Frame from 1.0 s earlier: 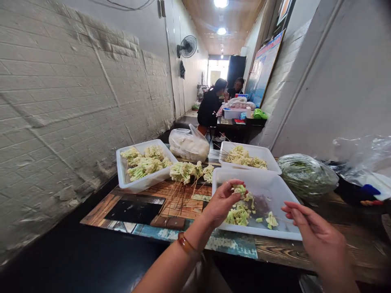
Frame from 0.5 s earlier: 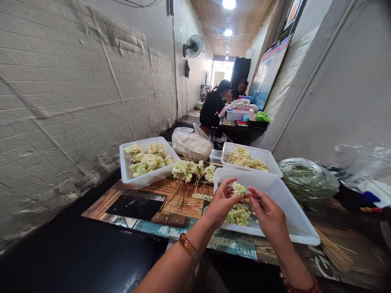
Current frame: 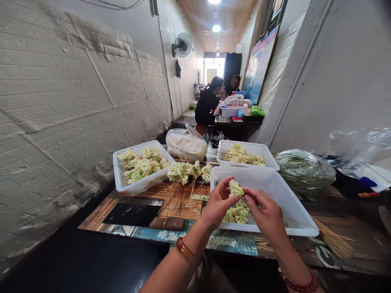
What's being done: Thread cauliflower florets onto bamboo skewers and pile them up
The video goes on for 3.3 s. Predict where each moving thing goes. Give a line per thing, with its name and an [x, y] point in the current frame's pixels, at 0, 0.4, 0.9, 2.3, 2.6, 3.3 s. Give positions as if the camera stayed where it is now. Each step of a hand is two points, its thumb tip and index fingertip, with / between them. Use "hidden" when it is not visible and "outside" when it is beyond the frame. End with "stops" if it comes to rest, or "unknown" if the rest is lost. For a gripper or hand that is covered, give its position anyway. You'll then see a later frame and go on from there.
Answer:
black cleaver with wooden handle: [139, 213] [139, 213] [139, 213] hidden [220, 159] [269, 188]
large cauliflower floret: [236, 189] [236, 192] [229, 187] [246, 211] [240, 201] [234, 180]
thin bamboo skewer: [286, 217] [279, 222] hidden [336, 260] hidden hidden
left hand: [241, 198]/[236, 178] [243, 201]/[237, 182] [237, 193]/[232, 182] [255, 228]/[243, 192] [250, 216]/[237, 185] [240, 184]/[235, 175]
right hand: [246, 197]/[240, 191] [247, 199]/[242, 195] [287, 215]/[285, 203] unknown

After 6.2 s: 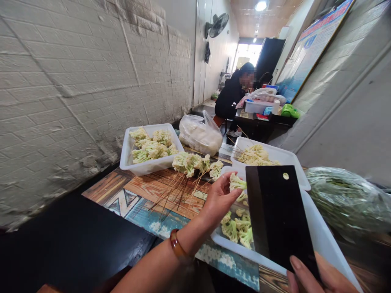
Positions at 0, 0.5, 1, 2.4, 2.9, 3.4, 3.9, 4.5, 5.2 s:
black cleaver with wooden handle: hidden hidden [277, 220] [278, 221] [293, 219] [315, 225] [316, 223] [321, 226] [308, 224]
large cauliflower floret: [238, 184] [239, 185] [239, 185] [242, 193] [251, 193] [253, 204] hidden hidden hidden
small cauliflower floret: hidden hidden hidden hidden hidden hidden hidden [262, 205] [252, 198]
left hand: [245, 191]/[240, 174] [247, 194]/[244, 176] [250, 193]/[246, 179] [248, 193]/[240, 182] [247, 201]/[247, 185] [249, 200]/[254, 189] [248, 223]/[246, 227] [268, 207]/[264, 200] [252, 203]/[255, 193]

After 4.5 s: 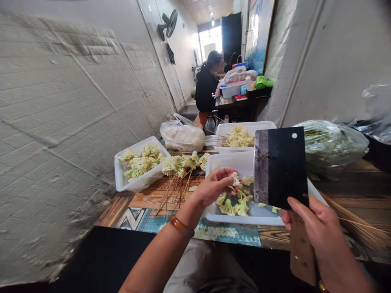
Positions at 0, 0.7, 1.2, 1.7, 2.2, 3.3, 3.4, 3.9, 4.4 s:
black cleaver with wooden handle: [284, 179] [277, 181] [280, 179] [279, 179] [286, 182] [256, 227] [259, 228] [306, 186] [287, 213]
green-stemmed cauliflower floret: hidden hidden hidden [244, 204] [232, 185] hidden hidden [237, 197] [233, 187]
left hand: [237, 179]/[238, 175] [234, 181]/[236, 171] [238, 198]/[238, 202] [241, 206]/[244, 207] [239, 189]/[240, 178] [232, 197]/[238, 192] [233, 198]/[242, 198] [241, 207]/[240, 192] [241, 194]/[238, 179]
right hand: [287, 200]/[291, 217] [279, 202]/[289, 219] [282, 202]/[286, 215] [282, 200]/[286, 215] [286, 208]/[293, 227] [312, 241]/[276, 221] [316, 242]/[280, 221] [330, 222]/[318, 205] [308, 245]/[306, 261]

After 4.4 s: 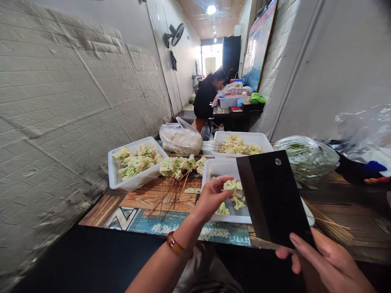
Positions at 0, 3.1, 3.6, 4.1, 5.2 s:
black cleaver with wooden handle: [276, 210] hidden hidden hidden [248, 188]
green-stemmed cauliflower floret: [231, 186] [225, 182] [223, 181] [226, 185] [226, 181]
left hand: [238, 193]/[235, 180] [227, 184]/[227, 177] [226, 182]/[226, 177] [230, 187]/[230, 181] [228, 185]/[227, 178]

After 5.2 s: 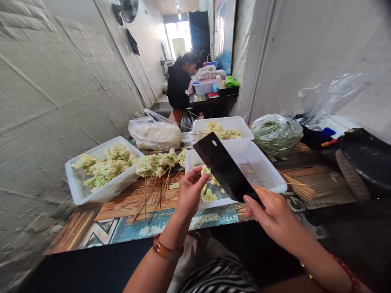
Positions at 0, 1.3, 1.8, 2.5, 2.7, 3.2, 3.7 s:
black cleaver with wooden handle: [228, 173] [218, 168] [234, 161] [266, 157] [262, 156] stops
left hand: [209, 175]/[207, 168] [210, 174]/[207, 165] [209, 174]/[208, 167] [207, 180]/[213, 178] [207, 193]/[215, 196] [214, 176]/[217, 174] [214, 174]/[213, 170]
right hand: [248, 197]/[251, 214] [237, 189]/[232, 192] [247, 183]/[248, 197] [261, 173]/[262, 178] [259, 177]/[259, 182] stops

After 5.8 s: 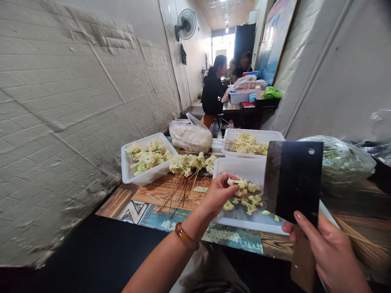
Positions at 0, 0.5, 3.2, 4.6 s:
black cleaver with wooden handle: hidden [276, 198] [316, 179] [311, 183]

